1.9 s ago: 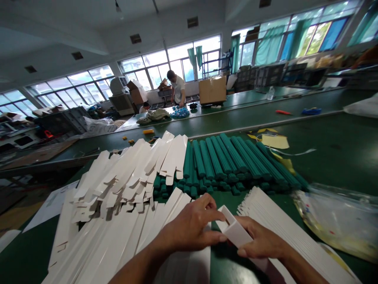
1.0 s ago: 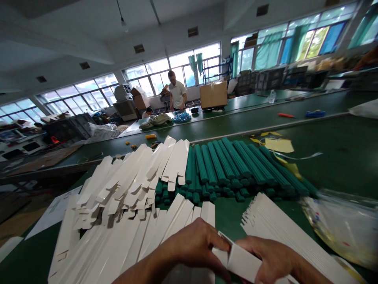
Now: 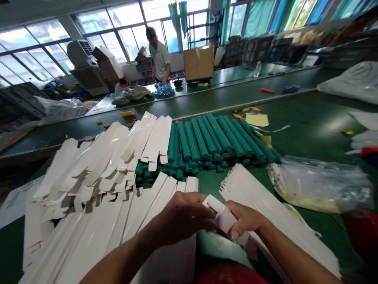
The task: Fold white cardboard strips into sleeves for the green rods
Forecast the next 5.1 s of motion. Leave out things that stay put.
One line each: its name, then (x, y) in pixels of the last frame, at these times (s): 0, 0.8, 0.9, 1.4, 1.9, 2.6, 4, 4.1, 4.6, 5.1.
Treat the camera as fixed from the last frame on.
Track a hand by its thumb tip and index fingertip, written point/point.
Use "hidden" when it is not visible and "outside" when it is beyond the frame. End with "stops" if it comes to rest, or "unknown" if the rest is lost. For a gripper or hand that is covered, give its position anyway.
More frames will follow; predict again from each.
white cardboard sleeve: (233, 226) (220, 215) (220, 215) (217, 228) (215, 226) (206, 199) (217, 211) (216, 210) (212, 204) (212, 206)
left hand: (217, 226)/(211, 226) (218, 225)/(205, 198) (211, 231)/(205, 200) (205, 250)/(206, 228) (201, 244)/(200, 207) (203, 195)/(206, 181) (226, 222)/(206, 186) (225, 221)/(206, 185) (220, 213)/(205, 182) (220, 211)/(218, 190)
right hand: (237, 244)/(216, 227) (219, 230)/(205, 203) (216, 231)/(205, 206) (220, 247)/(205, 220) (221, 245)/(205, 221) (201, 206)/(206, 184) (222, 228)/(229, 229) (220, 228)/(221, 228) (219, 210)/(220, 208) (222, 210)/(222, 208)

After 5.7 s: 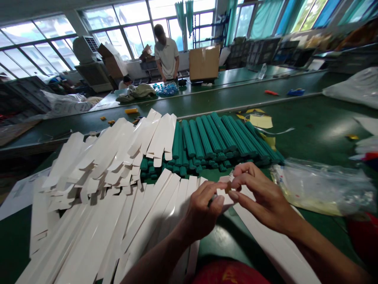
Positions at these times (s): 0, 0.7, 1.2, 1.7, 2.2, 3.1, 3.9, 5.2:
white cardboard sleeve: (224, 193) (222, 204) (219, 197) (215, 190) (216, 185) (215, 194) (217, 195) (217, 197)
left hand: (220, 198)/(229, 189) (226, 211)/(212, 199) (211, 192)/(207, 183) (213, 177)/(210, 175) (212, 172)/(207, 174) (209, 176)/(207, 170) (229, 199)/(200, 173) (227, 197)/(201, 173)
right hand: (233, 192)/(234, 193) (235, 196)/(240, 200) (226, 194)/(224, 191) (219, 186)/(219, 180) (218, 181)/(216, 181) (215, 176)/(210, 174) (215, 197)/(208, 193) (216, 187)/(221, 186)

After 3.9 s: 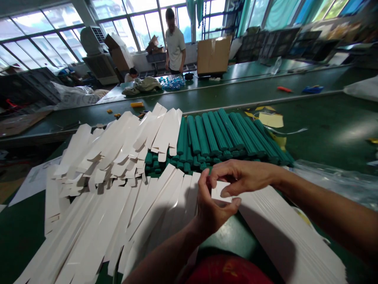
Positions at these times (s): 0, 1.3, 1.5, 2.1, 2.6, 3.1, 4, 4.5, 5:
white cardboard sleeve: (220, 192) (221, 195) (220, 193) (156, 199) (159, 206) stops
white cardboard sleeve: hidden hidden hidden (262, 227) (247, 230) (231, 190) (227, 193) (233, 175) (237, 180)
left hand: (234, 198)/(206, 170) (233, 197)/(207, 171) (235, 199)/(205, 170) (176, 162)/(156, 145) (247, 194)/(237, 192) (244, 181)/(233, 176) (251, 194)/(234, 166) (246, 182)/(230, 170) (235, 185)/(240, 169)
right hand: (222, 196)/(215, 192) (223, 186)/(228, 186) (219, 189)/(225, 184) (256, 217)/(258, 214) (238, 211)/(240, 215) (221, 197)/(223, 187) (272, 207)/(258, 167) (241, 188)/(238, 176) (250, 187)/(248, 193)

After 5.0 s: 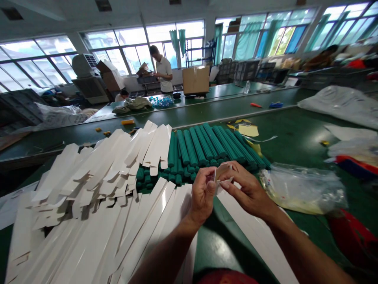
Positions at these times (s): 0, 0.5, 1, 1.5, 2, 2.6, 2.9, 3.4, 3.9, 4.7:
white cardboard sleeve: (219, 181) (214, 181) (210, 178) (207, 180) (206, 179) (206, 181) (206, 180) (210, 184) (210, 181) (210, 180)
left hand: (212, 182)/(217, 170) (208, 176)/(209, 171) (206, 170)/(206, 159) (204, 161)/(206, 155) (202, 165)/(203, 153) (200, 167)/(205, 168) (215, 177)/(200, 160) (220, 185)/(199, 163) (219, 185)/(198, 163) (218, 185)/(196, 164)
right hand: (223, 182)/(223, 187) (217, 178)/(225, 165) (217, 173)/(215, 170) (213, 170)/(210, 166) (211, 164)/(211, 162) (210, 168)/(205, 168) (208, 171)/(202, 169) (212, 182)/(208, 174) (214, 178)/(214, 176) (206, 178)/(212, 176)

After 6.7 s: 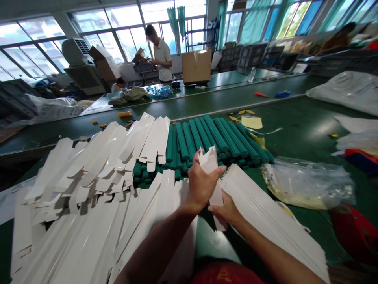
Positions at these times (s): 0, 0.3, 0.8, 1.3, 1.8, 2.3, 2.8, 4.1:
white cardboard sleeve: (215, 189) (211, 171) (216, 191) (217, 174) (219, 176) (213, 180) (211, 182) (212, 186)
left hand: (222, 167)/(202, 151) (220, 165)/(201, 155) (223, 175)/(217, 160) (221, 171)/(211, 162) (214, 170)/(212, 158) (211, 172)/(213, 160) (225, 183)/(200, 159) (222, 188)/(198, 166)
right hand: (209, 206)/(210, 192) (220, 181)/(221, 161) (230, 174)/(229, 182) (230, 170)/(222, 160) (224, 175)/(223, 169) (218, 169)/(214, 166) (217, 174)/(208, 172) (216, 181)/(217, 184)

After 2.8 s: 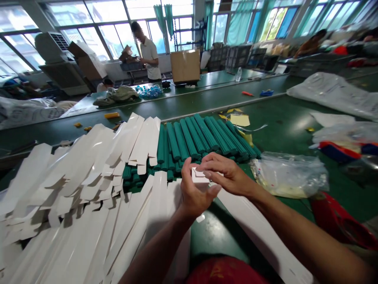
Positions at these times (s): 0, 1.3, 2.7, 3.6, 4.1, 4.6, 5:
white cardboard sleeve: (201, 181) (203, 185) (203, 189) (144, 213) stops
white cardboard sleeve: hidden hidden hidden (243, 222) (222, 211) (211, 189) (198, 166)
left hand: (215, 181)/(190, 159) (213, 187)/(188, 166) (213, 189)/(190, 171) (225, 199)/(214, 190) (221, 179)/(202, 167) (220, 170)/(192, 150) (215, 163)/(183, 150)
right hand: (207, 174)/(197, 172) (206, 180)/(207, 183) (202, 175)/(210, 178) (231, 208)/(234, 207) (204, 206)/(205, 198) (203, 207)/(206, 198) (219, 181)/(219, 156)

